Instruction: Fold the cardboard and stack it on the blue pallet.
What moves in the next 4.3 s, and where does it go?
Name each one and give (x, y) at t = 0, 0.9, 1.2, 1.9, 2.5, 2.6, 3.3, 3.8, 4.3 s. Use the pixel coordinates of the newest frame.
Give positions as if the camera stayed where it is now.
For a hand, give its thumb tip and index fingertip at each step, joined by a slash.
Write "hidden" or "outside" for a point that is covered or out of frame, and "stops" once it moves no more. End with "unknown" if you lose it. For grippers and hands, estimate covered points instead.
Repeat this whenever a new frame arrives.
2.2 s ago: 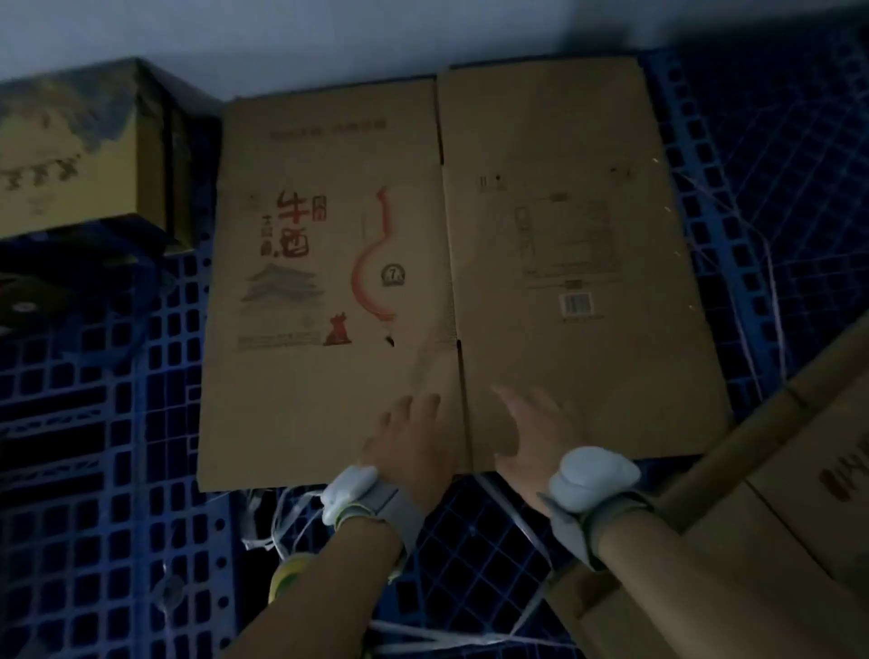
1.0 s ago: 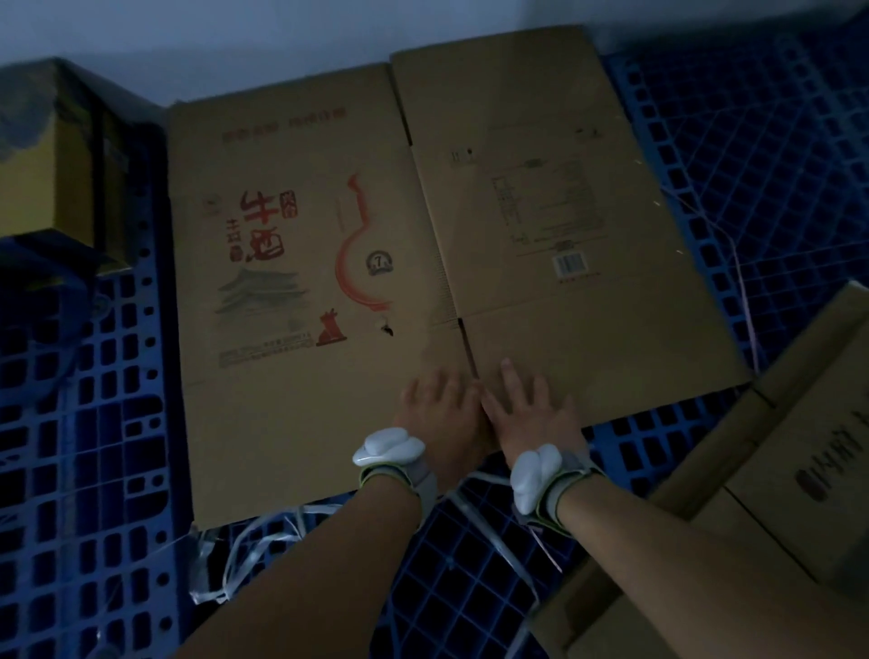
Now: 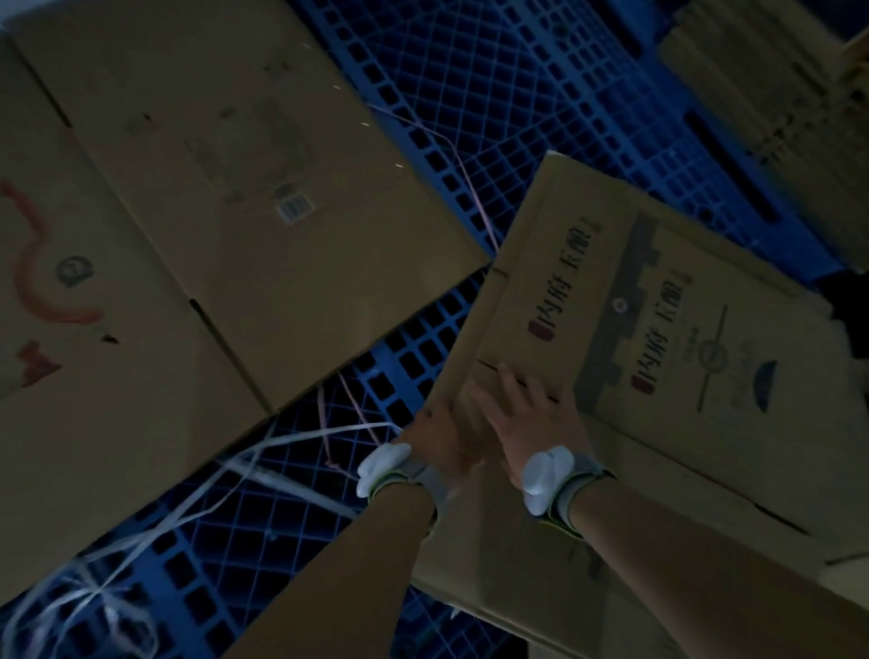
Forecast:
flattened carton with purple band: (631, 438) (122, 249) (2, 312) (64, 301) (40, 232) (35, 232) (138, 219) stops
flattened carton with large dark characters: hidden (432, 369) (432, 369) (432, 369) (432, 369) (432, 369) (432, 369) (675, 398) (516, 254)
left hand: (481, 442)/(444, 395) outside outside (231, 452)/(195, 386) (193, 423)/(177, 339) (195, 416)/(186, 353) (442, 425)/(438, 398) (483, 384)/(440, 407) (361, 290)/(343, 333)
right hand: (489, 439)/(470, 376) (247, 430)/(210, 358) (277, 471)/(196, 414) (316, 410)/(220, 380) (266, 381)/(219, 325) (270, 381)/(229, 334) (497, 472)/(502, 394) (510, 580)/(537, 467) (410, 581)/(415, 441)

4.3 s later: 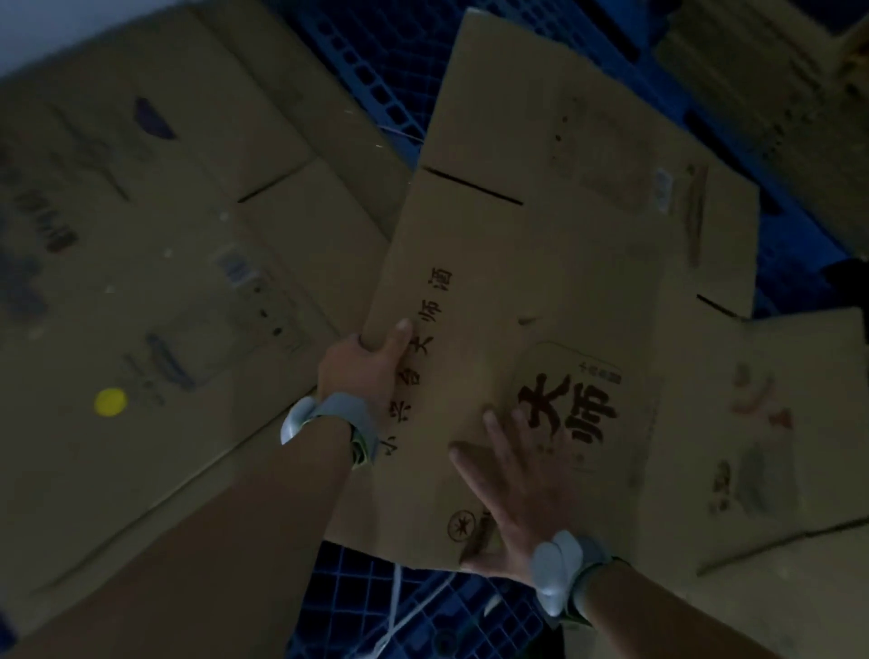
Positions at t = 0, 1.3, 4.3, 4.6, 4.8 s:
flattened carton with large dark characters: (563, 285) (283, 271) (238, 256) stops
left hand: (408, 312)/(387, 349) (327, 527)/(307, 425) outside outside outside
right hand: (461, 578)/(457, 448) (413, 476)/(364, 412) unknown

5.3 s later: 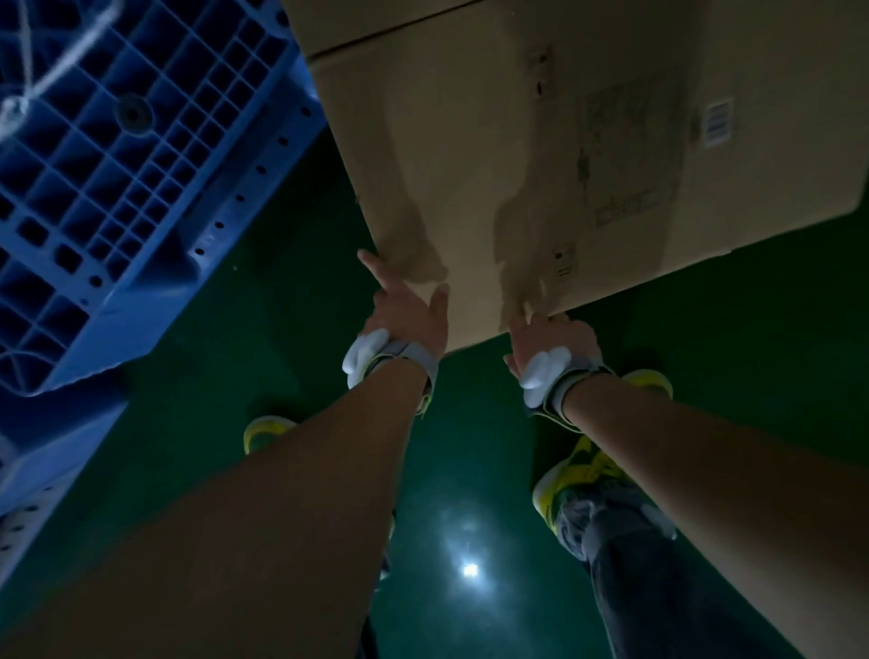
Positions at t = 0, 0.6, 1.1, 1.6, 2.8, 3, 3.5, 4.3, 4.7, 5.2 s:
flattened carton with red print and pagoda: (570, 82) outside outside outside hidden outside outside outside outside outside
left hand: (441, 287)/(358, 247) (436, 282)/(385, 283) (448, 263)/(394, 264) (311, 193)/(289, 225) outside outside outside outside outside outside
right hand: (507, 349)/(520, 313) (510, 307)/(520, 347) (490, 290)/(526, 319) (348, 210)/(292, 98) outside outside outside outside outside outside

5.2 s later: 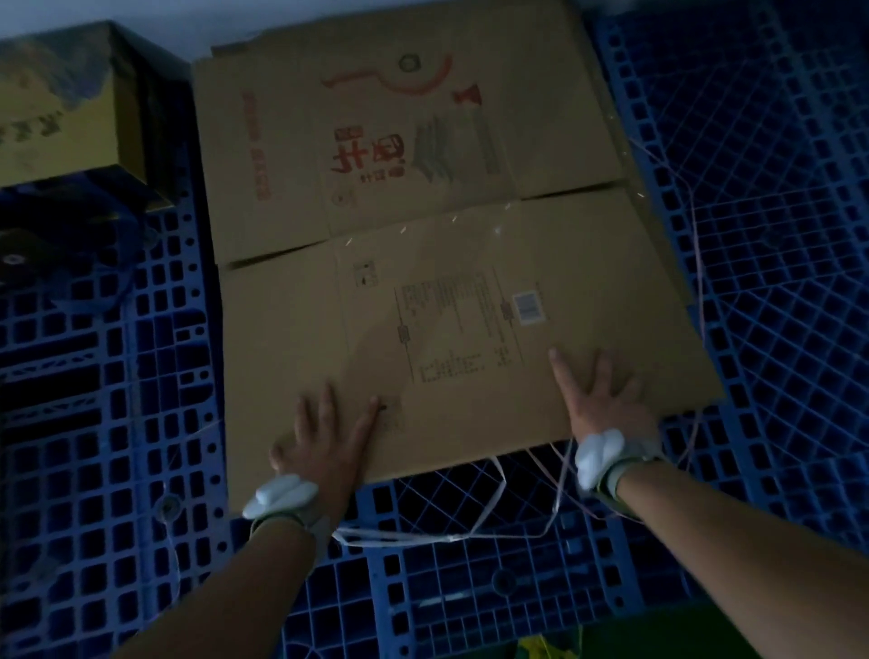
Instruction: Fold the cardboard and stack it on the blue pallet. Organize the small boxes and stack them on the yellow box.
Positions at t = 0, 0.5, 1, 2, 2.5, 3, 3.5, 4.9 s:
flattened carton with red print and pagoda: (428, 220) (421, 185) (432, 184) stops
left hand: (350, 468)/(369, 388) (371, 392)/(381, 345) (302, 475)/(302, 416) unknown
right hand: (591, 424)/(564, 346) (576, 377)/(547, 314) (479, 498)/(459, 411) unknown

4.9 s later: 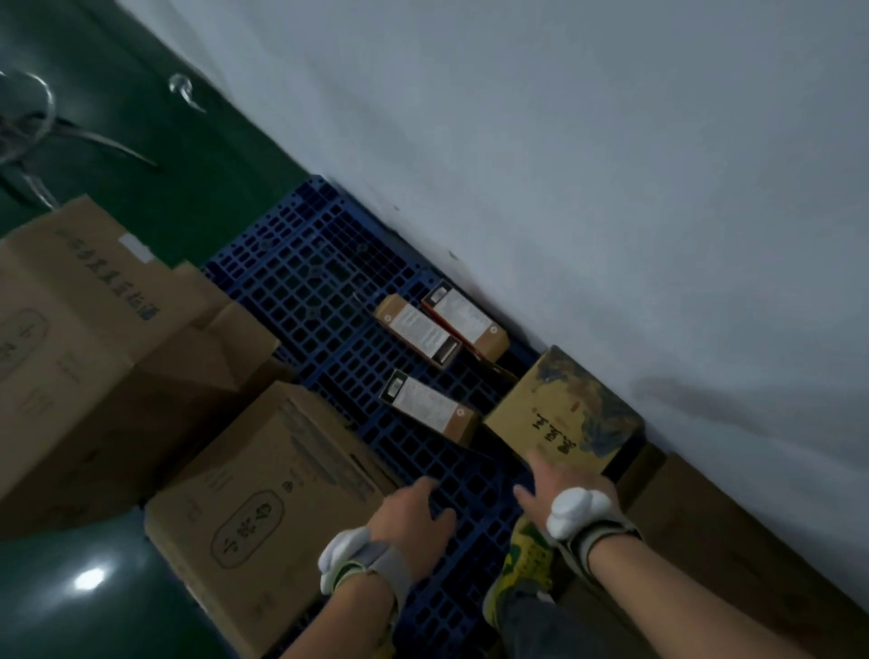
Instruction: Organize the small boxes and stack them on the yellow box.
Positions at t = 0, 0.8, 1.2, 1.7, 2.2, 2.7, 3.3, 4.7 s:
small red and brown box with open flap: (429, 408) (429, 408) (429, 408) (429, 408) (429, 408) (429, 408) (423, 404) (554, 384)
left hand: (453, 502)/(435, 474) outside/(422, 644) (483, 614)/(473, 587) (485, 530)/(478, 510) (485, 444)/(482, 412) (494, 468)/(485, 404) (494, 436)/(492, 412) (582, 389)/(557, 326)
right hand: (515, 479)/(530, 447) outside/(510, 609) (547, 643)/(552, 597) (539, 555)/(538, 524) (519, 457)/(512, 422) (506, 450)/(504, 408) (514, 447)/(508, 406) (561, 388)/(594, 351)

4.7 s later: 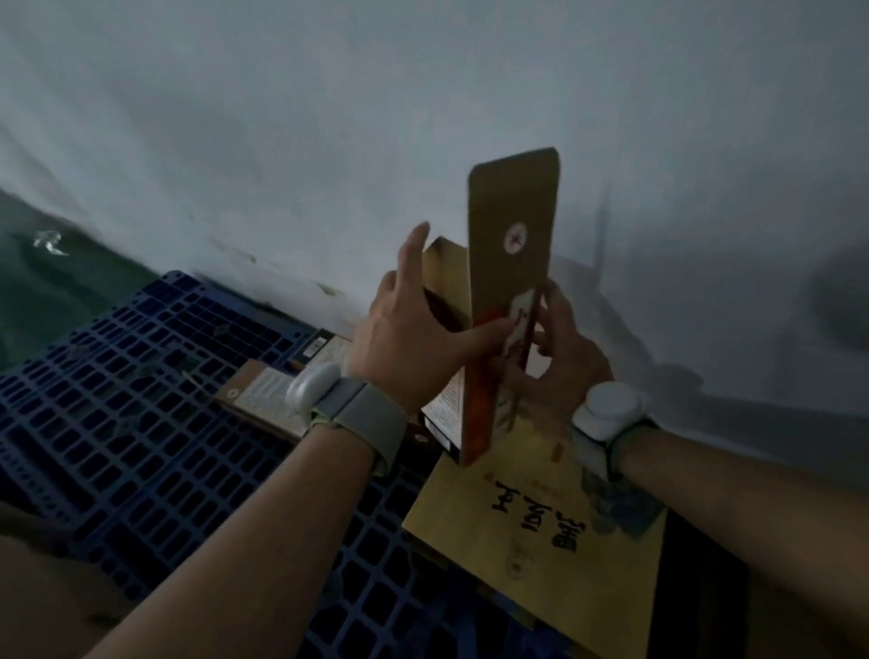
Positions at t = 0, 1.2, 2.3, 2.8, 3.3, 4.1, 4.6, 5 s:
small red and brown box with open flap: (472, 360) (542, 374) (654, 408) (673, 413) (671, 416) (681, 410) (584, 372) (570, 399)
left hand: (515, 323)/(428, 221) (527, 319)/(483, 273) (617, 439)/(613, 370) (616, 439)/(619, 381) (609, 451)/(607, 412) (362, 434)/(359, 397) (613, 398)/(584, 390) (522, 401)/(528, 410)
right hand: (487, 361)/(521, 278) (562, 289)/(572, 271) (657, 445)/(687, 373) (632, 461)/(640, 453) (623, 485)/(640, 462) (639, 499)/(682, 506) (599, 433)/(616, 358) (579, 453)/(538, 399)

